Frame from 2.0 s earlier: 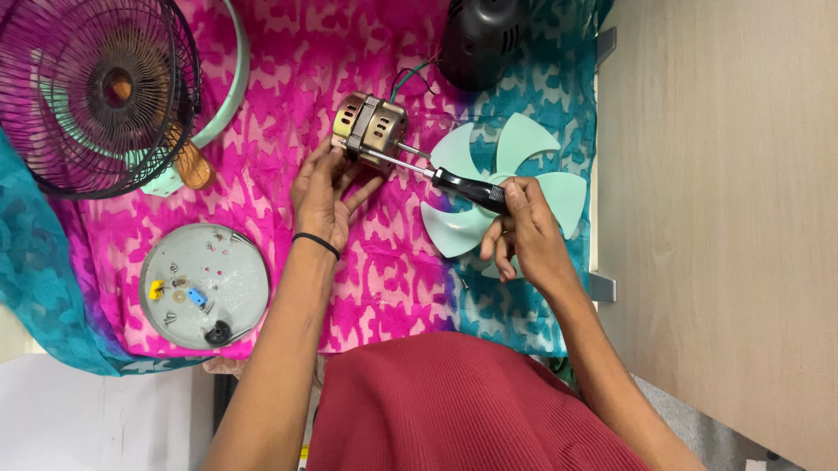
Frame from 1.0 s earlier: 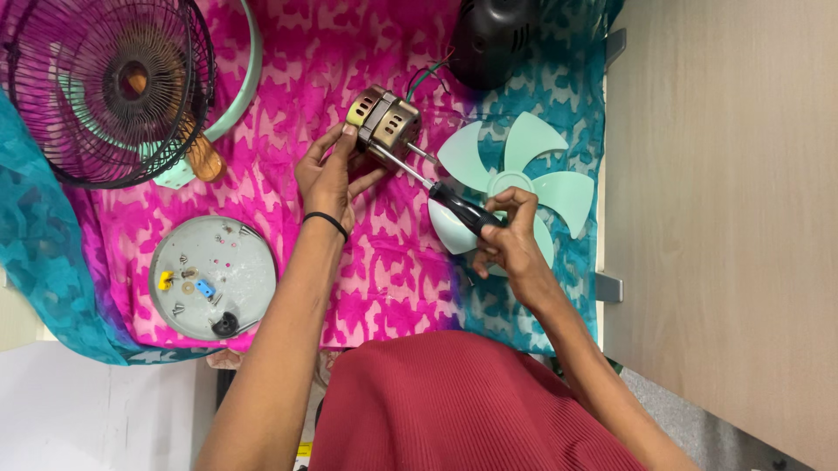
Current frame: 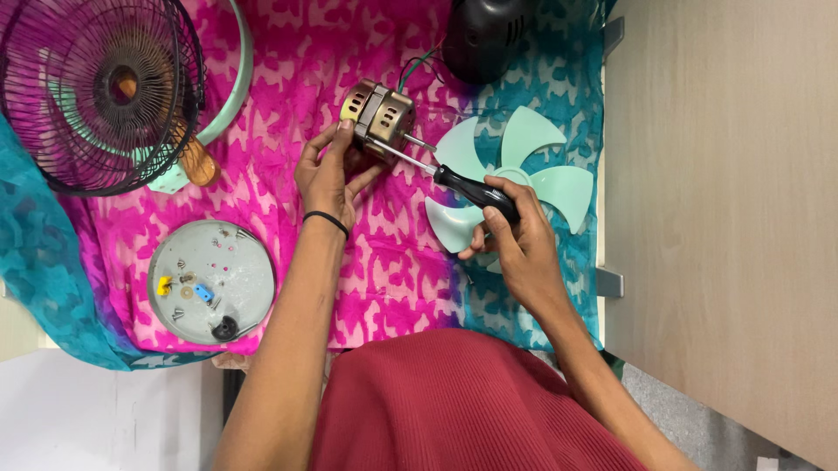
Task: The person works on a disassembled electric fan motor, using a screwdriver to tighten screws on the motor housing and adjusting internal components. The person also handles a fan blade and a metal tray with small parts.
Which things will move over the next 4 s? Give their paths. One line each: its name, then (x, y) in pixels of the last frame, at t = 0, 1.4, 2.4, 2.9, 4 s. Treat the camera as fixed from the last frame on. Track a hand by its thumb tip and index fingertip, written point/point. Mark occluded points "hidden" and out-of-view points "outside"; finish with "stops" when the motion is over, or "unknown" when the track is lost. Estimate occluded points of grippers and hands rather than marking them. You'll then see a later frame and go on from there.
metal fan motor: (377, 118) (379, 120) (365, 104) stops
black-handled screwdriver: (443, 175) (435, 170) (419, 168) (422, 159) (418, 158)
left hand: (346, 127)/(342, 128) (414, 166)/(342, 107) (375, 149)/(331, 98) (378, 147)/(332, 114) (379, 140)/(339, 110)
right hand: (489, 208)/(484, 182) (508, 164)/(488, 215) (463, 207)/(474, 189) (458, 192)/(462, 159) (485, 158)/(467, 166)

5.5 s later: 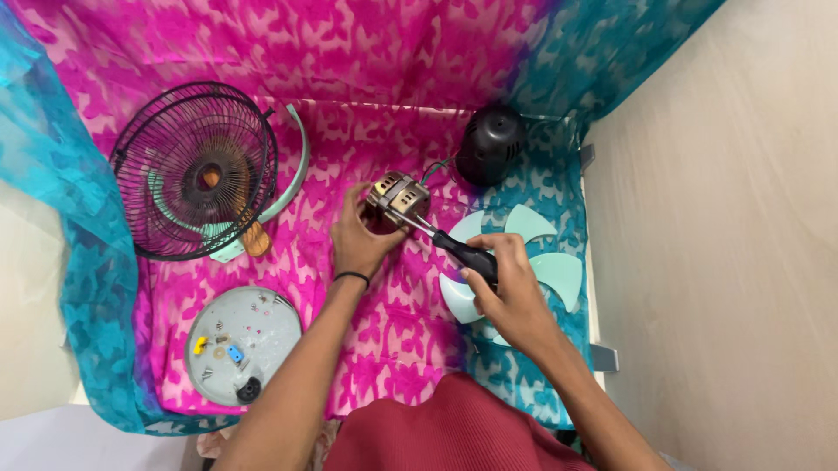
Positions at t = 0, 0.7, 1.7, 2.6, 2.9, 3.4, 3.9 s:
metal fan motor: (398, 200) (410, 252) (396, 252) (394, 256) (393, 250) (392, 255) (394, 259)
black-handled screwdriver: (443, 239) (436, 236) (371, 199) (368, 204) (370, 200) (357, 200) (350, 199)
left hand: (406, 228)/(369, 187) (400, 248)/(385, 221) (398, 265)/(388, 228) (397, 268)/(396, 237) (395, 265)/(393, 233) (393, 270)/(396, 242) (391, 273)/(395, 246)
right hand: (466, 271)/(473, 241) (451, 256)/(446, 225) (373, 176)/(413, 167) (373, 204)/(398, 182) (368, 180)/(402, 165) (353, 204)/(374, 184) (347, 205)/(364, 184)

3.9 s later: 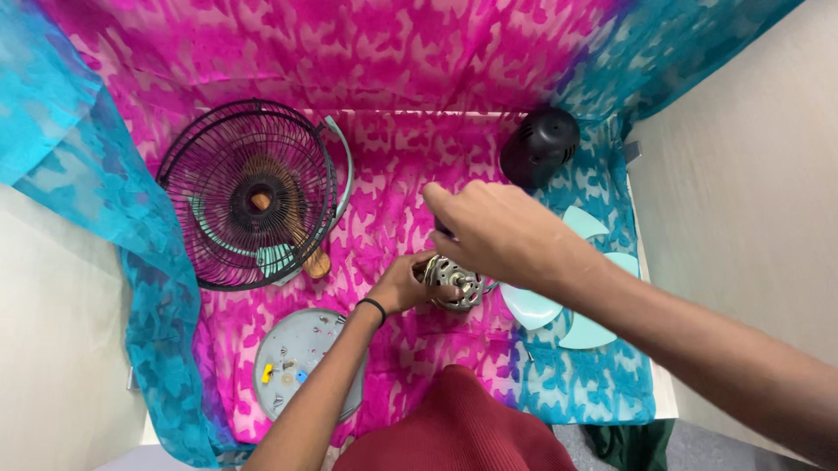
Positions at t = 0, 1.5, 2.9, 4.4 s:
black-handled screwdriver: (441, 230) hidden (456, 245) (497, 276)
left hand: (455, 298)/(450, 268) (462, 302)/(460, 275) (463, 308)/(459, 264) (454, 306)/(420, 264)
right hand: (439, 236)/(455, 214) (450, 242)/(462, 232) (468, 246)/(459, 227) (502, 304)/(504, 281)

